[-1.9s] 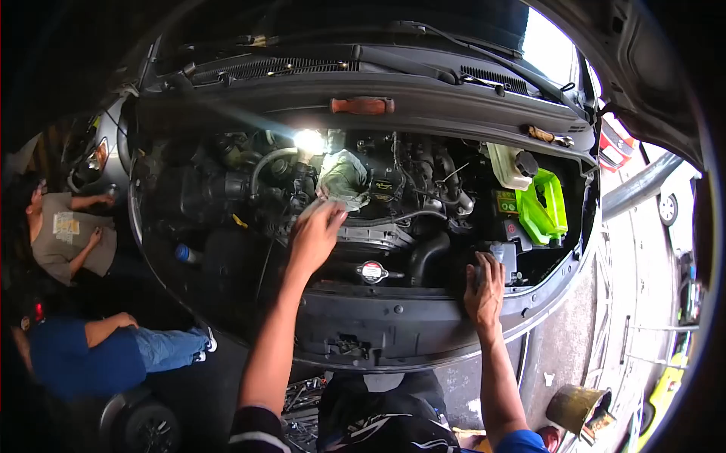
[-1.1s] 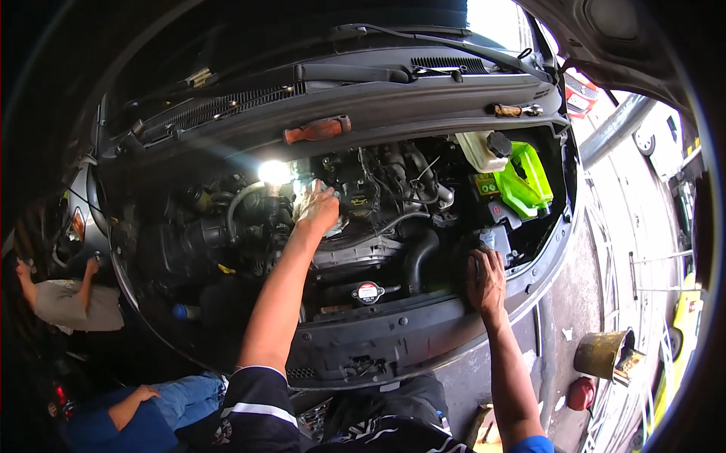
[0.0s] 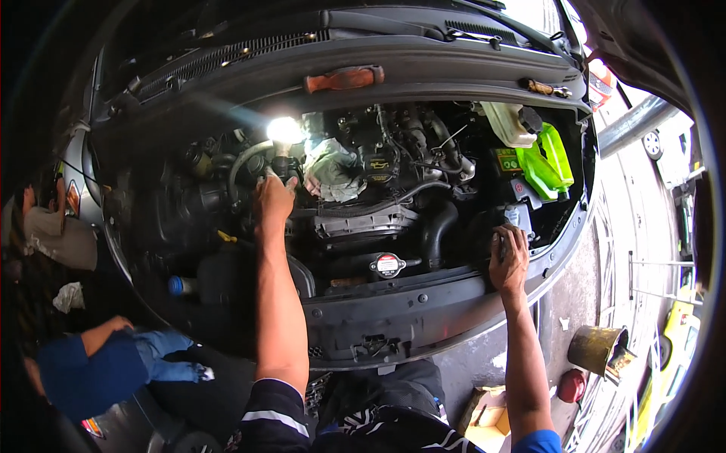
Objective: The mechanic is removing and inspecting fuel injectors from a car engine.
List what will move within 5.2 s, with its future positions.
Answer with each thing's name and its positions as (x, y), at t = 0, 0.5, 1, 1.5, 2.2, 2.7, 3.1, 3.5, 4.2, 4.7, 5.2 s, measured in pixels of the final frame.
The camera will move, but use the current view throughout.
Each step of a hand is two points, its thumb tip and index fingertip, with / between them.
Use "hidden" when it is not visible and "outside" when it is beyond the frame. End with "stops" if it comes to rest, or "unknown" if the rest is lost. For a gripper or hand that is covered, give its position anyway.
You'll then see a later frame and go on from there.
corded work light bulb: (284, 140) (284, 128) (298, 116) (292, 115) (289, 118) (288, 123) (286, 131) stops
left hand: (292, 179)/(272, 173) (292, 132)/(274, 123) (304, 139)/(286, 132) (295, 148)/(279, 125) (296, 148)/(278, 128) (290, 136)/(268, 127) (321, 150)/(311, 139) (286, 202)/(270, 189) (330, 263)/(319, 253) (325, 265)/(320, 259) (330, 264)/(327, 261)
right hand: (497, 237)/(498, 228) (504, 238)/(502, 230) (511, 240)/(507, 233) (513, 241)/(509, 233) (512, 239)/(509, 232) (507, 242)/(505, 233) (500, 241)/(498, 232) (490, 241)/(492, 232) (491, 242)/(495, 231) (477, 247)/(477, 233) (403, 152)/(403, 136)

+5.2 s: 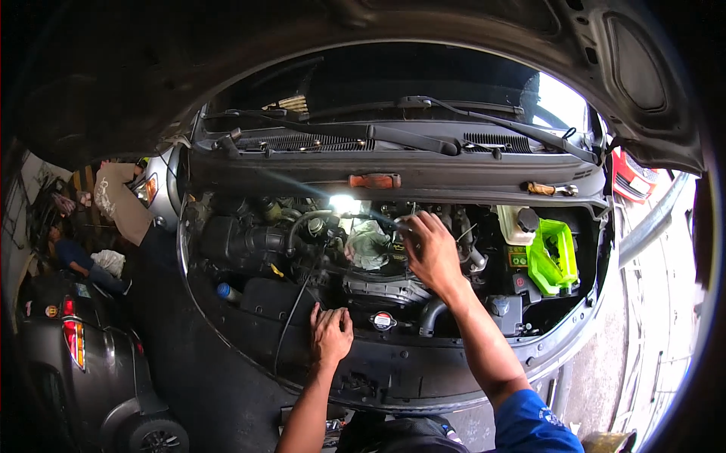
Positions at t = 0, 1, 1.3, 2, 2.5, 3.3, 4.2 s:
small metal socket: (233, 135) (233, 135) (233, 135) (230, 134) (231, 134) (219, 177) (233, 403)
left hand: (345, 312)/(345, 310) (352, 313)/(349, 312) (354, 307)/(350, 301) (240, 149)/(234, 139) (223, 137)/(220, 130) (227, 174)/(220, 177) (224, 392)/(228, 385)
right hand: (405, 238)/(406, 227) (476, 235)/(474, 230) (421, 329)/(420, 321) (432, 333)/(432, 326) (435, 334)/(436, 331) (424, 333)/(427, 327) (559, 172)/(561, 182)

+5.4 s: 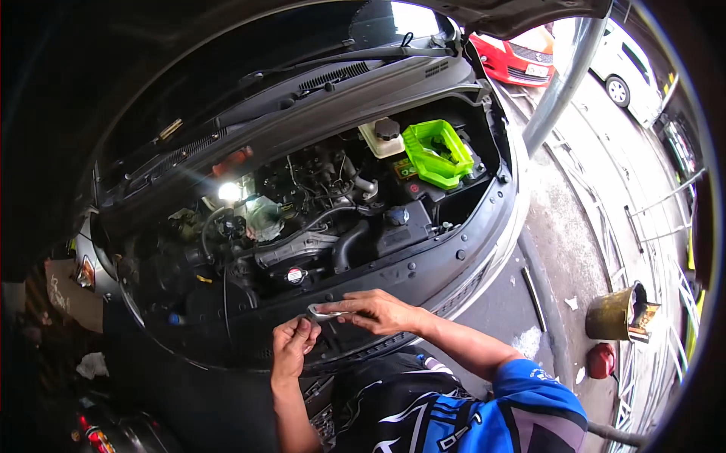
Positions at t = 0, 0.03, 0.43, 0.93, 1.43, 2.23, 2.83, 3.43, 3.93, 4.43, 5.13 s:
yellow-handled ratchet wrench: (340, 311) (338, 312) (311, 268) (281, 181) (281, 188) (277, 183) (287, 173) (291, 174) (279, 177) (286, 178) (251, 153)
small metal socket: (311, 318) (310, 319) (282, 264) (261, 181) (264, 186) hidden hidden hidden hidden hidden (230, 159)
left hand: (310, 315)/(320, 315) (310, 316)/(321, 318) (285, 269)/(288, 262) (261, 173)/(264, 173) (263, 181)/(268, 177) (264, 178)/(266, 174) (269, 172)/(267, 167) (274, 181)/(272, 175) (272, 177)/(270, 173) (279, 182)/(276, 174) (279, 183)/(274, 179)
right hand: (351, 317)/(324, 302) (350, 319)/(322, 307) (326, 281)/(323, 270) (285, 187)/(286, 178) (285, 197)/(284, 185) (287, 193)/(280, 184) (301, 178)/(309, 173) (294, 176)/(291, 167) (281, 165)/(270, 154) (283, 171)/(283, 167) (256, 159)/(251, 146)

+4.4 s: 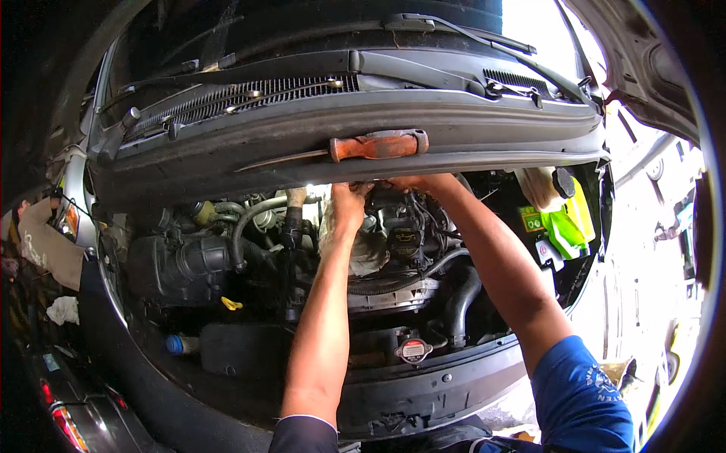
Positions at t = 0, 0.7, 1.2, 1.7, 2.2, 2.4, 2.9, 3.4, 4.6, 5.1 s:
yellow-handled ratchet wrench: (383, 181) (433, 149) (423, 81) (434, 82) stops
small metal socket: hidden (413, 147) (369, 81) (370, 72) stops
left hand: (369, 181)/(367, 169) (370, 184)/(361, 175) (371, 176)/(363, 165) (363, 180)/(354, 175) (362, 172)/(352, 162) (350, 176)/(334, 168) (354, 175)/(346, 167) (362, 174)/(352, 165) (369, 171)/(360, 167) (370, 174)/(355, 166)
right hand: (383, 170)/(380, 163) (438, 164)/(435, 134) (410, 96)/(389, 72) (433, 229)/(425, 221) (448, 204)/(445, 197) (451, 201)/(449, 195) (447, 206)/(444, 202) (442, 212)/(440, 207) (439, 216)/(442, 215) (441, 216)/(441, 215)

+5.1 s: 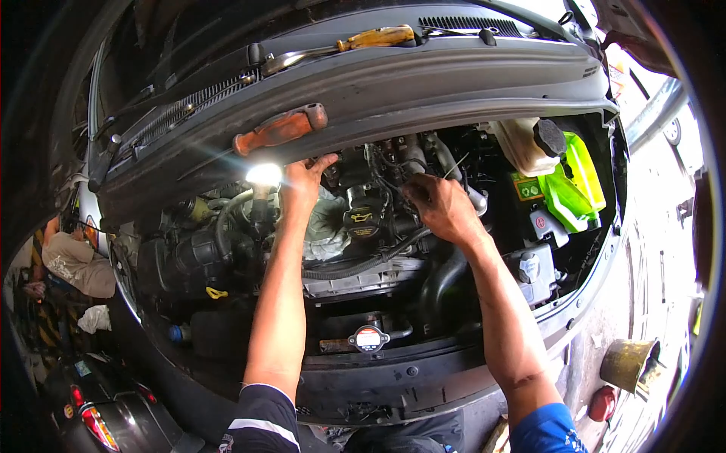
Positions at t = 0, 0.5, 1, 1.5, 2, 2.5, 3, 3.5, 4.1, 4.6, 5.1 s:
long thin metal bolt: hidden hidden hidden hidden hidden hidden hidden hidden hidden (411, 173) (397, 167)
left hand: (334, 154)/(321, 148) (327, 181)/(323, 177) (333, 187)/(332, 178) (332, 185)/(324, 180) (334, 186)/(323, 174) (337, 185)/(322, 172) (338, 177)/(326, 159) (335, 175)/(318, 152) (372, 174)/(376, 163) (571, 202)/(575, 196) (576, 174)/(577, 163)
right hand: (408, 190)/(413, 189) (360, 169)/(366, 155) (316, 150)/(310, 128) (311, 151)/(310, 127) (315, 155)/(318, 129) (315, 153)/(320, 130) (305, 144)/(300, 129) (335, 135)/(336, 123) (462, 163)/(459, 162) (422, 160)/(421, 149) (409, 178)/(407, 156)

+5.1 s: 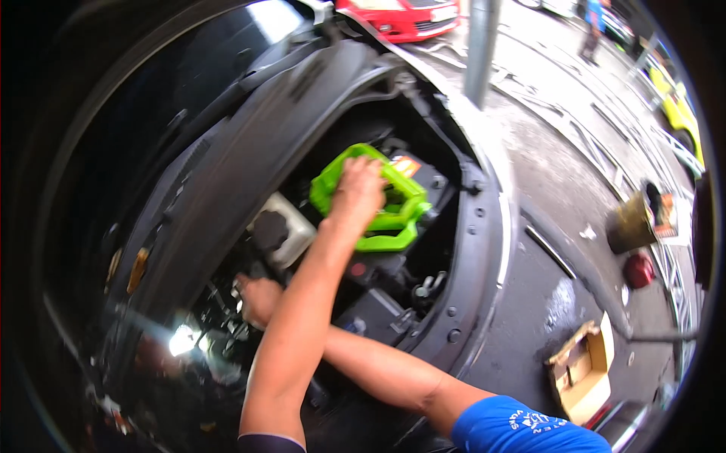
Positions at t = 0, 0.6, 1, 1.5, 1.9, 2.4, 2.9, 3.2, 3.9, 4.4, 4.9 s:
long thin metal bolt: (238, 297) (248, 304) (251, 296) (243, 311) (219, 314) (229, 306) (232, 303) (224, 309) (230, 315) (235, 320) (246, 316)
small metal injector clamp: hidden hidden hidden hidden hidden hidden hidden hidden (207, 317) (365, 267) hidden
left hand: (384, 180)/(380, 166) (204, 334)/(204, 334) (224, 344)/(219, 345) (237, 337)/(222, 331) (239, 335)/(221, 326) (238, 333)/(221, 325) (230, 330)/(226, 326) (227, 333)/(228, 330) (211, 328)/(210, 321) (344, 278)/(340, 266) (389, 190)/(385, 191)
right hand: (250, 299)/(242, 281) (255, 297)/(251, 281) (258, 289)/(254, 278) (241, 305)/(242, 298) (218, 311)/(211, 304) (218, 295)/(213, 293) (222, 296)/(220, 292) (211, 301)/(213, 295) (245, 330)/(253, 321) (248, 318)/(235, 293) (248, 313)/(246, 298)

